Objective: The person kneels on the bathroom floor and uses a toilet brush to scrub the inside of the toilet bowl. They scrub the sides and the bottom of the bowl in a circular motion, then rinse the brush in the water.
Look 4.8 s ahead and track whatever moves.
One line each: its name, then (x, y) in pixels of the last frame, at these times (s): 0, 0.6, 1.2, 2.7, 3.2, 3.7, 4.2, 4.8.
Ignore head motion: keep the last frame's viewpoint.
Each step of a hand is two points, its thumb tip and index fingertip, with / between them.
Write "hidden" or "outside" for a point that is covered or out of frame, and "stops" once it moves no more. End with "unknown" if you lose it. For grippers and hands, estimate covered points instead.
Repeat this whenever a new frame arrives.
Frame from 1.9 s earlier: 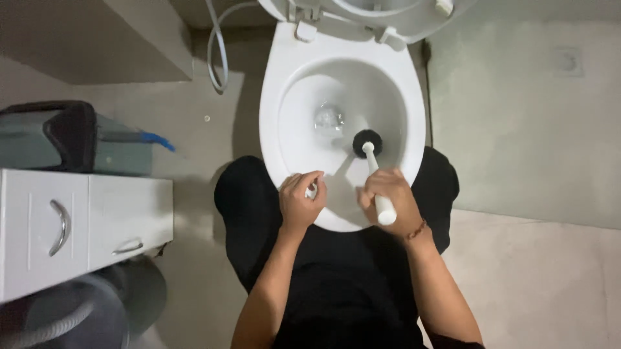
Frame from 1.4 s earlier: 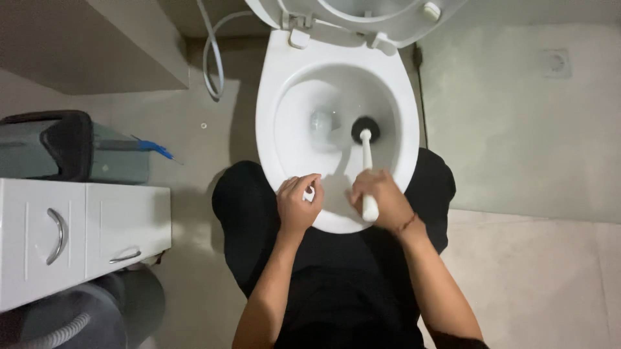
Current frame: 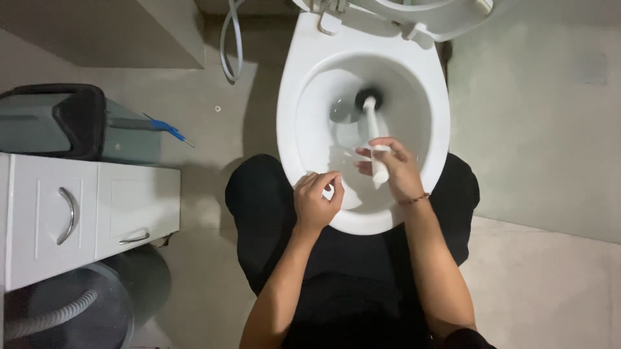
white toilet brush with black bristles: (374, 133) (335, 168) (353, 132) (333, 169) (332, 165) (330, 169) (329, 154) (329, 168)
right hand: (381, 146)/(378, 138) (360, 199)/(348, 170) (354, 175)/(354, 152) (356, 195)/(343, 177) (352, 199)/(343, 191) (354, 202)/(345, 194) (335, 194)/(333, 187) (345, 203)/(344, 196)

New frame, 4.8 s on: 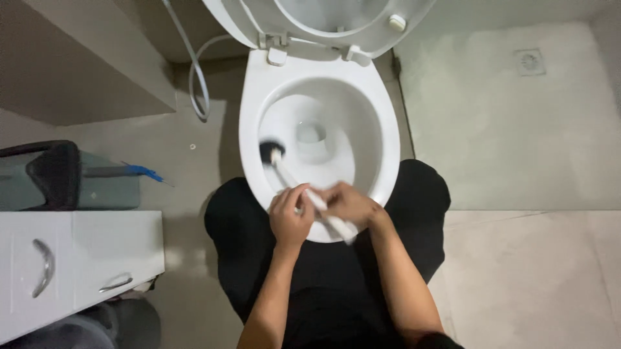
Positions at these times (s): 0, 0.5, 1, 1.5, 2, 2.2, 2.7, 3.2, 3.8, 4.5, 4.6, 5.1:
white toilet brush with black bristles: (298, 186) (289, 178) (296, 177) (299, 184) (310, 187) (309, 204) (304, 184) (316, 209) (305, 182) (304, 182) (304, 156) (300, 154)
left hand: (303, 192)/(309, 185) (326, 195)/(335, 185) (426, 340)/(474, 319) (290, 175)/(288, 162) (304, 165)/(306, 154) (299, 167)/(303, 159) (305, 178)/(308, 168) (303, 192)/(306, 189) (314, 214)/(314, 219) (317, 220)/(314, 225) stops
right hand: (317, 217)/(316, 211) (315, 206)/(327, 206) (309, 210)/(303, 196) (315, 216)/(307, 200) (316, 214)/(318, 211) (324, 228)/(327, 228) (318, 218)/(313, 206) (345, 234)/(335, 213) (328, 196)/(320, 187) (321, 197)/(315, 185) (318, 179)/(313, 167) (315, 183)/(313, 176)

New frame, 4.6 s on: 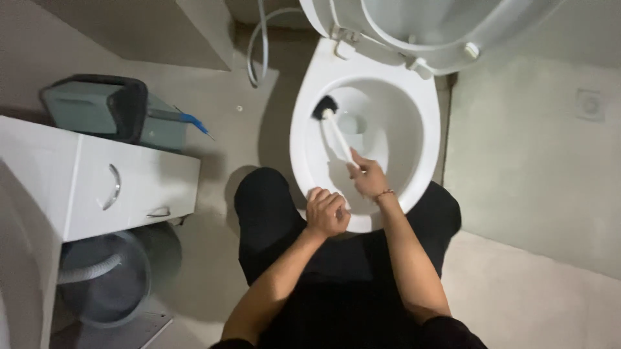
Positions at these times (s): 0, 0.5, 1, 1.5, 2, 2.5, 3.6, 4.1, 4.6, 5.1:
white toilet brush with black bristles: (343, 143) (341, 140) (336, 157) (336, 165) (337, 162) (345, 181) (345, 178) (347, 174) (359, 151) (339, 146)
right hand: (351, 169)/(349, 156) (349, 171)/(347, 164) (347, 180)/(346, 166) (345, 187)/(344, 174) (350, 184)/(348, 184) (360, 195)/(356, 185) (359, 195)/(355, 181) (361, 190)/(357, 176) (356, 168)/(360, 159) (345, 167)/(348, 154)

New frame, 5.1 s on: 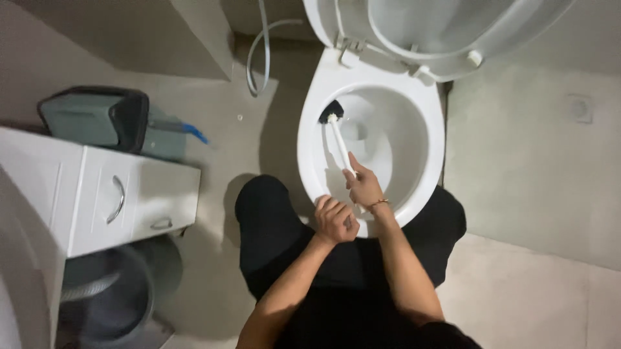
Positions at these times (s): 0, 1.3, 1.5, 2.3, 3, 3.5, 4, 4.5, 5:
white toilet brush with black bristles: (343, 150) (346, 147) (345, 167) (361, 207) (361, 202) (356, 146) (356, 193) (355, 192) (350, 167)
right hand: (350, 171)/(353, 158) (347, 178)/(347, 157) (352, 190)/(351, 173) (376, 226)/(363, 206) (376, 223)/(367, 204) (356, 166)/(358, 152) (370, 207)/(364, 195) (365, 206)/(358, 192) (357, 185)/(353, 169)

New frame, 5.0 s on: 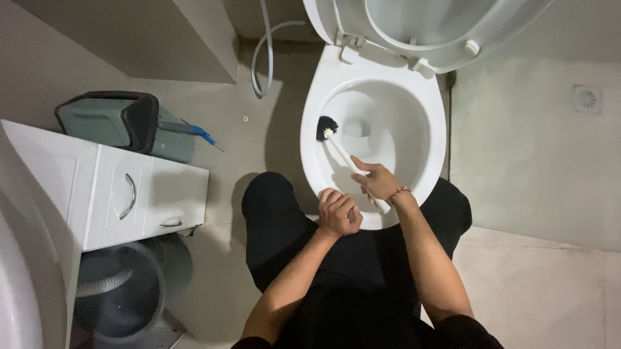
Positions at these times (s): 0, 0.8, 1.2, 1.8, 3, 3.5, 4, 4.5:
white toilet brush with black bristles: (349, 161) (366, 197) (355, 207) (385, 155) (372, 202) (375, 142) (378, 199) (387, 163)
left hand: (356, 206)/(350, 211) (377, 224)/(362, 204) (337, 228)/(342, 210) (381, 179)/(381, 157) (358, 216)/(368, 197) (371, 157)/(373, 139) (369, 214)/(379, 193) (383, 183)/(386, 159)
right hand: (357, 179)/(352, 163) (362, 215)/(366, 196) (408, 172)/(426, 155) (414, 165)/(430, 153) (427, 165)/(424, 157) (425, 162)/(422, 159) stops

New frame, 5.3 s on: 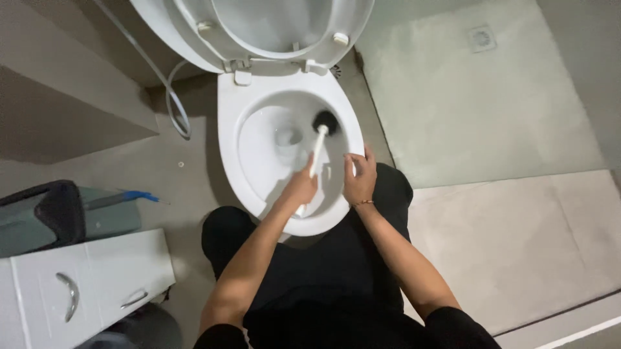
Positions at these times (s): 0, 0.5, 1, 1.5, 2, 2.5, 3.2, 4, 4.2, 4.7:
white toilet brush with black bristles: (315, 157) (319, 186) (316, 209) (310, 157) (316, 211) (318, 171) (312, 154) (310, 165) (315, 208) (312, 175)
left hand: (316, 180)/(313, 156) (317, 201)/(318, 177) (316, 225)/(318, 197) (312, 174)/(311, 151) (313, 228)/(319, 199) (321, 191)/(319, 164) (312, 173)/(311, 148) (310, 185)/(309, 161) (312, 219)/(319, 194) (314, 195)/(312, 172)

